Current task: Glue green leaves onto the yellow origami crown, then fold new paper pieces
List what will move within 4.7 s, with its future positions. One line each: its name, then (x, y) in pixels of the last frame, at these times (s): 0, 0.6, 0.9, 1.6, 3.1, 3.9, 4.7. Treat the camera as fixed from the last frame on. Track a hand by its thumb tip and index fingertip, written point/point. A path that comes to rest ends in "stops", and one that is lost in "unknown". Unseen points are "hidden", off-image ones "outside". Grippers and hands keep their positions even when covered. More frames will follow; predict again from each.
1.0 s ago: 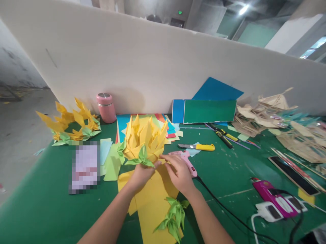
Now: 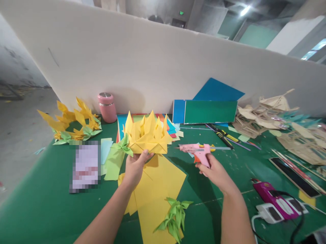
pink hot glue gun: (198, 151) (179, 158) (177, 159) (185, 158) (194, 149) (183, 159) (183, 160)
left hand: (150, 149)/(147, 145) (156, 154)/(154, 151) (158, 155)/(156, 152) (155, 155)/(153, 153) (150, 151)/(147, 147) (146, 150)/(141, 141) (146, 150)/(141, 142)
right hand: (199, 165)/(195, 160) (176, 166)/(169, 162) (174, 164)/(167, 159) (181, 163)/(175, 161) (186, 157)/(190, 154) (185, 162)/(190, 165) (174, 209)/(164, 222)

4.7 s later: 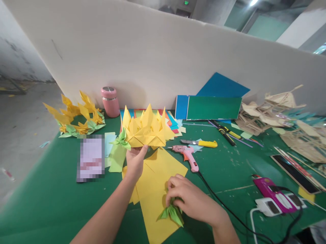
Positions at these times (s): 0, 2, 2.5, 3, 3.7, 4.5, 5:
green origami leaf: (171, 212) (138, 165) (136, 165) (149, 149) (148, 144) stops
left hand: (149, 143)/(144, 136) (151, 149)/(142, 152) unknown
right hand: (175, 200)/(165, 211) (148, 163)/(140, 166) (142, 159)/(139, 163) (155, 146)/(152, 148) (153, 137)/(155, 143) (156, 135)/(152, 141) (152, 135)/(153, 140)

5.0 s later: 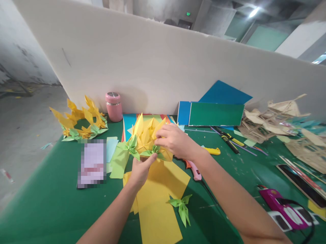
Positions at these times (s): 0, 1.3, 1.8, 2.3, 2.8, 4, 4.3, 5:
yellow origami crown: (149, 137) (150, 138) (153, 139) (153, 139) (153, 139) (154, 140) (157, 141) (151, 136)
green origami leaf: (153, 151) (154, 153) (157, 156) (156, 155) (155, 157) (154, 151) (153, 152) (136, 144)
left hand: (158, 153)/(153, 144) (159, 154)/(153, 142) (161, 157)/(156, 143) (161, 156)/(157, 145) (160, 158)/(158, 148) (157, 154)/(155, 150) (156, 154)/(150, 159) unknown
right hand: (156, 141)/(156, 146) (156, 145)/(159, 149) (159, 147)/(159, 150) (158, 147)/(160, 151) (156, 150)/(160, 153) (170, 138)/(163, 141) (179, 153)/(190, 125) (163, 142)/(170, 118)

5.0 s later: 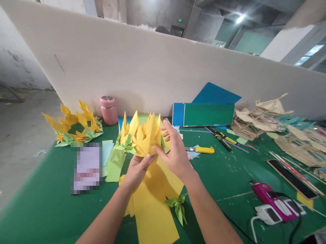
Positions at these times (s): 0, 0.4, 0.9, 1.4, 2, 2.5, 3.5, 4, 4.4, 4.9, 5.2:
yellow origami crown: (146, 138) (142, 136) stops
pink hot glue gun: (189, 157) (185, 161) (195, 161) (178, 156) (166, 155) (170, 152) (175, 148) (171, 158) (198, 148) (194, 161) (194, 163)
green origami leaf: (131, 147) (122, 143) (120, 143) (123, 143) (125, 143) (124, 143) (124, 143) (123, 143) stops
right hand: (157, 144)/(162, 120) (189, 157)/(194, 158) (196, 173)/(192, 169) (175, 166)/(168, 161) (165, 163)/(159, 154) (169, 160)/(164, 154) (172, 155)/(170, 154) (170, 165)/(167, 165) (198, 153)/(197, 156) (194, 164)/(202, 167) (184, 200)/(181, 208)

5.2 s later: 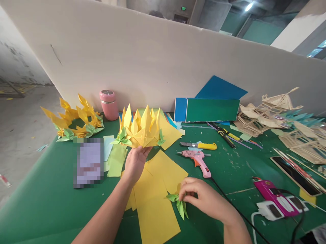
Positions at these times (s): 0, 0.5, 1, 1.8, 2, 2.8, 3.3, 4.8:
green origami leaf: (178, 201) (172, 194) (170, 184) (148, 140) (148, 140) (147, 142) (148, 144) (149, 148)
left hand: (142, 145)/(145, 136) (143, 145)/(145, 138) (143, 145)/(145, 139) (148, 147)/(146, 151) (149, 148)/(146, 156) (151, 148)/(151, 150) (150, 148)/(151, 147) (152, 151)/(150, 144)
right hand: (185, 195)/(182, 202) (181, 190)/(174, 200) (176, 181)/(177, 188) (152, 140)/(153, 146) (152, 140)/(154, 147) (151, 143)/(155, 150) (151, 138)/(150, 142) (149, 139)/(149, 145)

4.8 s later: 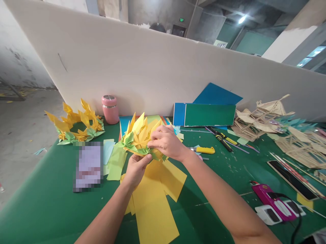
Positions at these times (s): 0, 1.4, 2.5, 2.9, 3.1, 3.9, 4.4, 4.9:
yellow origami crown: (144, 136) (147, 137) (148, 137) (145, 120) (135, 122) (132, 122) (132, 125) (131, 120)
pink hot glue gun: (199, 157) (199, 157) (199, 157) (199, 157) (195, 161) (215, 162) (220, 166) (220, 166)
green origami leaf: (128, 142) (134, 140) (129, 139) (123, 124) hidden hidden hidden hidden
green origami leaf: (149, 151) (151, 153) (148, 150) (142, 131) (137, 133) (128, 134) (123, 135) (117, 121)
yellow paper sheet: (167, 134) (167, 134) (167, 134) (167, 134) (167, 134) (167, 134) (159, 126) (160, 133)
left hand: (152, 155)/(150, 148) (153, 156)/(153, 151) (149, 155)/(145, 147) (145, 136)/(139, 130) (142, 139)/(138, 137) (134, 142)/(129, 137) (129, 143)/(126, 132) (122, 126)/(122, 115)
right hand: (149, 143)/(148, 149) (152, 145)/(154, 151) (190, 145)/(179, 141) (198, 155)/(189, 151) (197, 160)/(199, 155) (221, 169)/(221, 160) (162, 141)/(156, 131) (160, 141)/(151, 135)

